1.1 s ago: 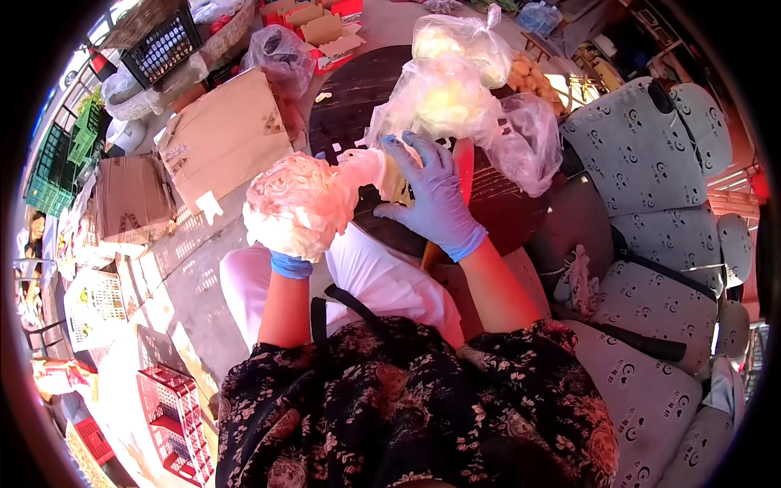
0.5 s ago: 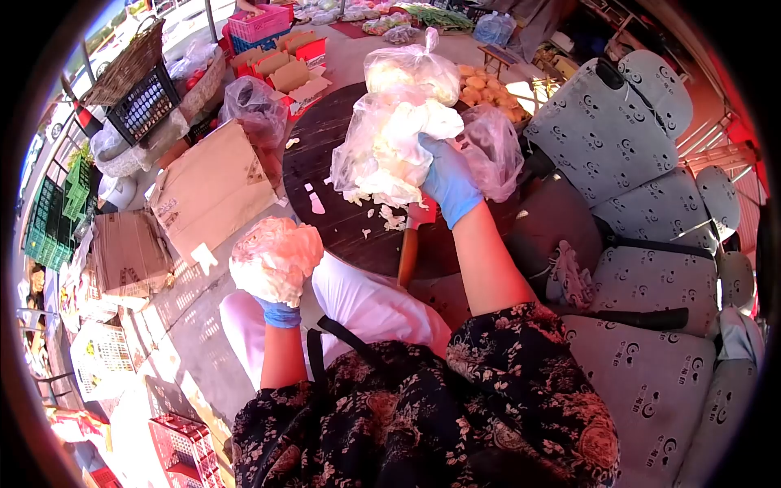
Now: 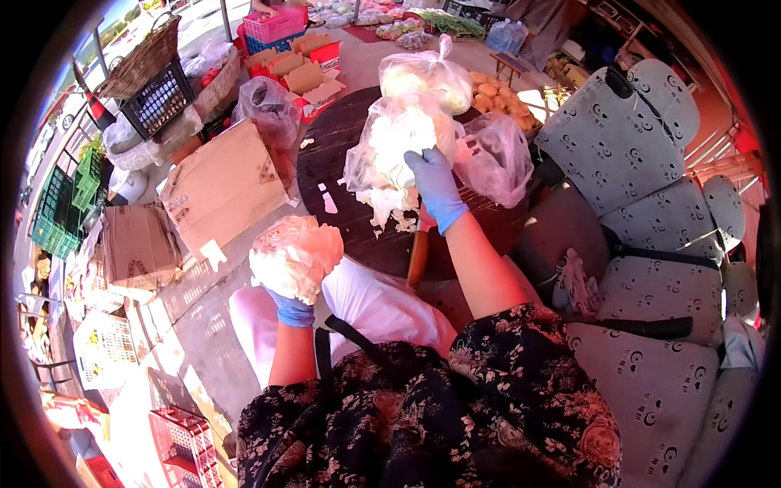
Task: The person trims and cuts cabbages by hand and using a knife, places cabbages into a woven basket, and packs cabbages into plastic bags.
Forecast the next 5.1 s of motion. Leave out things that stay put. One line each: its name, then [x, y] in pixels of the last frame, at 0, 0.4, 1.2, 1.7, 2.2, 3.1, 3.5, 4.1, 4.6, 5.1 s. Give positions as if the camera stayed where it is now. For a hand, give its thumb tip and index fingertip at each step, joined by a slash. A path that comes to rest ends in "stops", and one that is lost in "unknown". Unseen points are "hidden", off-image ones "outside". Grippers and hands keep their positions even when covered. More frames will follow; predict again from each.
pale cabbage head: [295, 256] [300, 264] [308, 247] [315, 236] [344, 204] [375, 215] [375, 216] [356, 199] [364, 202] [364, 202]
bunch of loose cabbage leaves: [408, 144] [413, 178] [371, 154] [370, 125] [384, 124] stops
large knife with wooden handle: [425, 222] [425, 222] [425, 222] [425, 222] [425, 222] [476, 214] [441, 192] [380, 150] [408, 155] [393, 179]
left hand: [262, 257]/[278, 234] [271, 258]/[289, 234] [263, 247]/[291, 218] [270, 234]/[299, 209] [307, 200]/[329, 185] [382, 242]/[342, 189] [386, 252]/[338, 190] [377, 231]/[339, 193] [375, 231]/[330, 154] [387, 224]/[358, 194]
right hand: [406, 155]/[401, 140] [421, 162]/[418, 143] [380, 156]/[390, 113] [379, 115]/[383, 104] [405, 239]/[437, 199] [471, 243]/[478, 217] [453, 241]/[451, 217] [391, 184]/[396, 162] [421, 194]/[426, 172] [430, 224]/[439, 216]

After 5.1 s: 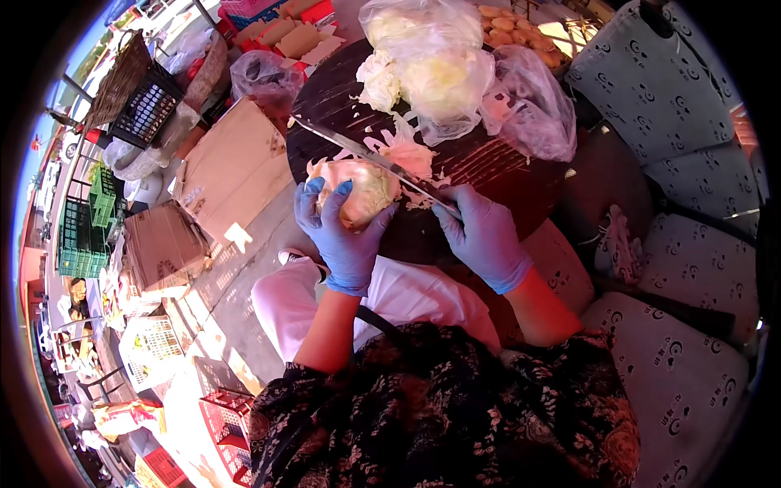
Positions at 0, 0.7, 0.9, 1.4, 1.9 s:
pale cabbage head: [355, 192] [350, 191] [347, 194] [377, 143] [286, 147]
large knife with wooden handle: [381, 163] [387, 181] [415, 159] hidden hidden
left hand: [389, 211]/[343, 187] [391, 208]/[332, 182] [384, 217]/[308, 192] [406, 179]/[361, 125] [267, 202]/[254, 189]
right hand: [441, 210]/[451, 198] [443, 222]/[454, 200] [455, 199]/[466, 179] [451, 149]/[447, 124] [286, 184]/[279, 177]

